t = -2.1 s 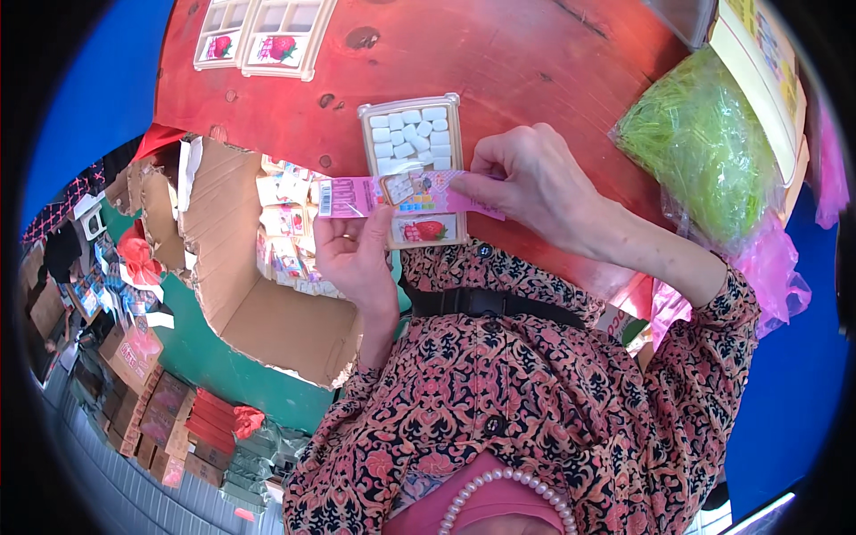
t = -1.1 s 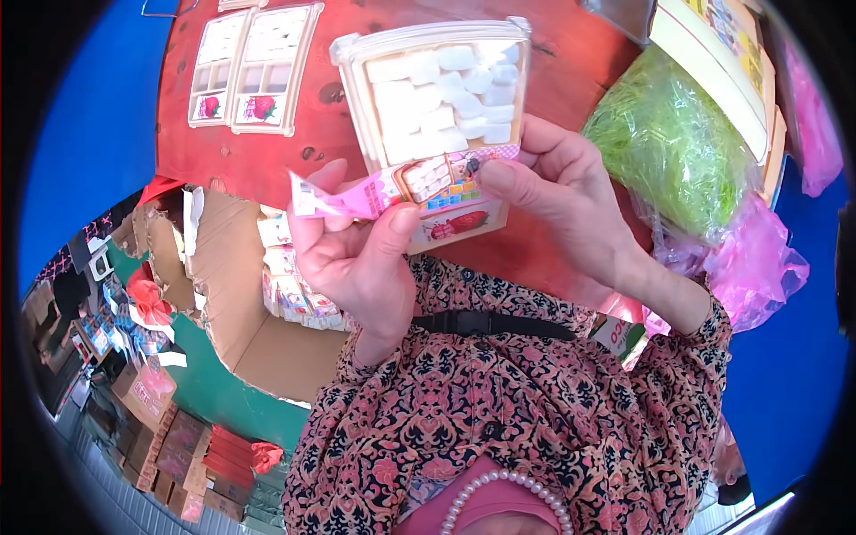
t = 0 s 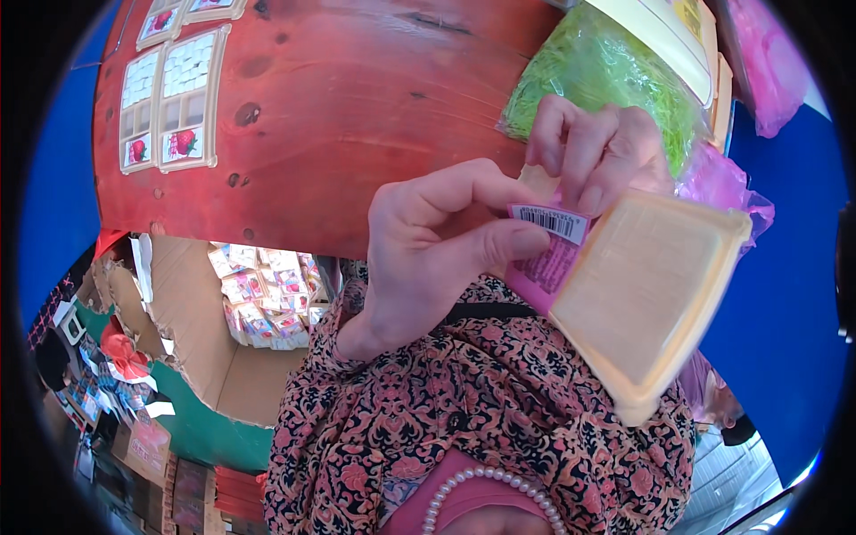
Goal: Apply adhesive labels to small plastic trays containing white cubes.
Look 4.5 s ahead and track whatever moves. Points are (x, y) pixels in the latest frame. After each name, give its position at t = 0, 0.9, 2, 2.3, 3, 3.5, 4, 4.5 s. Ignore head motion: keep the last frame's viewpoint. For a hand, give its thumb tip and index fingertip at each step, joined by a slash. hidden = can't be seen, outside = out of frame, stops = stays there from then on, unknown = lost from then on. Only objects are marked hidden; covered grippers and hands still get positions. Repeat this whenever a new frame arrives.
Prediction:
plastic tray of white cubes: (618, 274) (611, 275) (465, 97) (437, 103) (417, 115) (329, 87) (234, 218) hidden
pink adhesive label: (546, 251) (539, 252) (473, 126) (445, 133) (424, 143) (338, 94) (253, 236) hidden
left hand: (544, 248)/(548, 209) (548, 220)/(545, 197) (456, 128)/(458, 115) (431, 136)/(432, 106) (409, 169)/(401, 124) (328, 124)/(323, 83) (228, 267)/(221, 226) (252, 309)/(247, 307)
right hand: (632, 203)/(593, 218) (585, 200)/(566, 203) (513, 112)/(489, 89) (485, 130)/(465, 106) (465, 179)/(442, 135) (452, 129)/(428, 104) (460, 154)/(436, 124) (598, 15)/outside

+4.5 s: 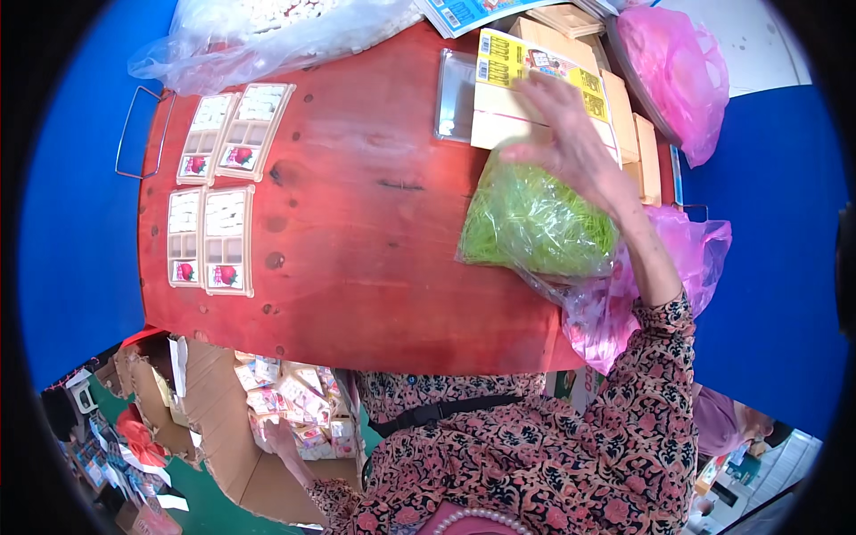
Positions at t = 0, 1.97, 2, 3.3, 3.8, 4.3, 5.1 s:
plastic tray of white cubes: (227, 239) (227, 239) (227, 239) (227, 239) (227, 239) (227, 239) (358, 272)
yellow adhesive label: (535, 80) (498, 180) (499, 180) (592, 118) (620, 145) (656, 185) (482, 258)
pale yellow label backing sheet: (535, 99) (517, 206) (517, 206) (533, 184) (580, 140) (408, 179) (408, 179)
left hand: (279, 418)/(273, 416) (491, 225)/(481, 222) (491, 225)/(481, 222) (483, 199)/(488, 198) (537, 142)/(522, 140) (227, 232)/(191, 220) (343, 303)/(308, 269)
right hand: (511, 146)/(527, 78) (510, 232)/(494, 200) (512, 234)/(495, 202) (643, 106)/(623, 98) unknown

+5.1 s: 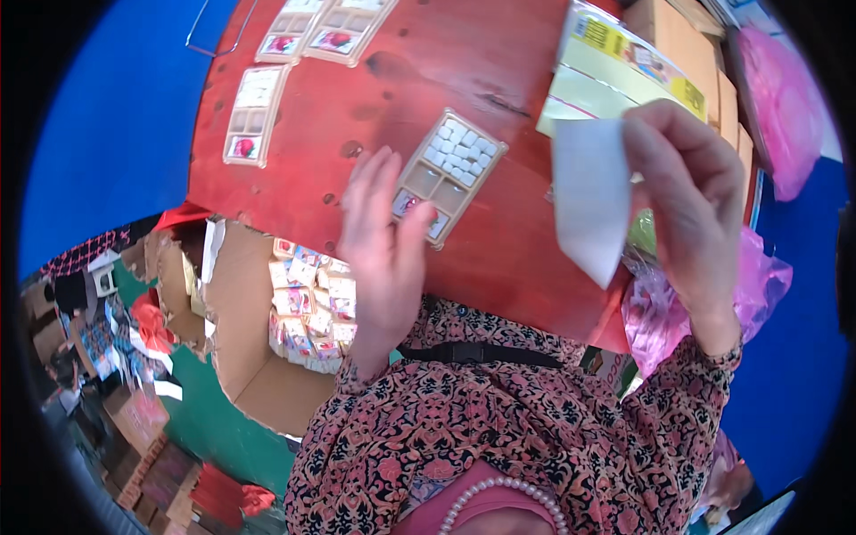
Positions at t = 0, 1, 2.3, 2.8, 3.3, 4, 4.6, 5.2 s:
plastic tray of white cubes: (448, 177) (449, 172) (449, 172) (449, 172) (404, 223) (357, 223) (455, 167) (535, 305)
yellow adhesive label: (591, 198) (437, 206) (444, 189) (443, 194) (400, 243) (361, 242) (420, 201) (509, 279)
left hand: (422, 206)/(393, 159) (389, 190)/(384, 156) (411, 171)/(393, 149) (411, 179)/(393, 155) (369, 245)/(356, 238) (338, 258)/(300, 236) (392, 207)/(380, 182) (484, 273)/(508, 263)
right hand: (631, 133)/(606, 143) (494, 241)/(490, 227) (491, 211)/(502, 218) (482, 208)/(503, 218) (437, 238)/(472, 239) (424, 229)/(454, 212) (494, 195)/(476, 172) (561, 291)/(549, 267)

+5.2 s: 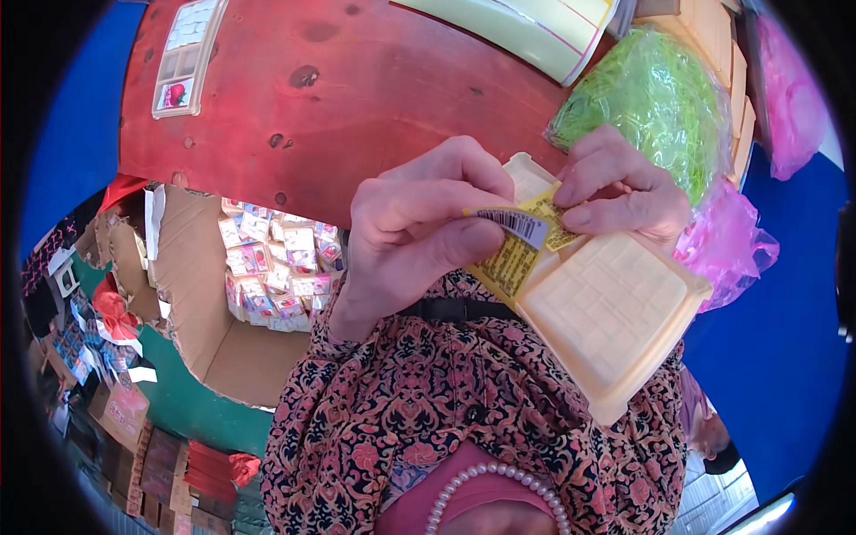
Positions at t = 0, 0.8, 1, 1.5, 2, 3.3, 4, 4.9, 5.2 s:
plastic tray of white cubes: (588, 294) (550, 309) (552, 300) (543, 243) (541, 146) (535, 116) (531, 121) (533, 113) (532, 110)
yellow adhesive label: (522, 241) (497, 288) (499, 280) (521, 240) (521, 154) (517, 141) (518, 137) (519, 133) (521, 128)
left hand: (500, 237)/(520, 220) (514, 259)/(502, 232) (519, 248)/(518, 204) (511, 214)/(526, 178) (506, 138)/(493, 133) (518, 148)/(493, 134) (513, 150)/(482, 127) (519, 152)/(485, 129) (511, 144)/(486, 120)
right hand: (583, 256)/(567, 225) (556, 285)/(545, 255) (550, 280)/(542, 243) (550, 225)/(534, 190) (676, 114)/(667, 108) (553, 149)/(565, 138) (569, 120)/(589, 111) (536, 125)/(596, 72) (539, 119)/(556, 77)

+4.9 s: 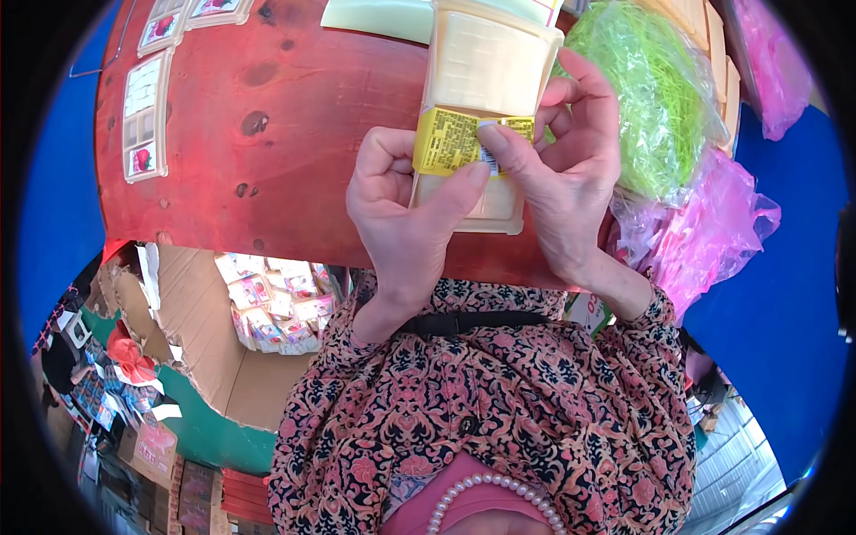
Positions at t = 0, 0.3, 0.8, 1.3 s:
plastic tray of white cubes: (484, 120) (484, 116) (443, 129) (305, 239)
yellow adhesive label: (472, 144) (475, 137) (448, 145) (305, 259)
left hand: (475, 165)/(437, 145) (467, 157)/(439, 134) (430, 157)/(422, 137) (274, 254)/(294, 218)
right hand: (489, 133)/(549, 59) (489, 127)/(508, 72) (450, 154)/(464, 79) (418, 230)/(403, 101)

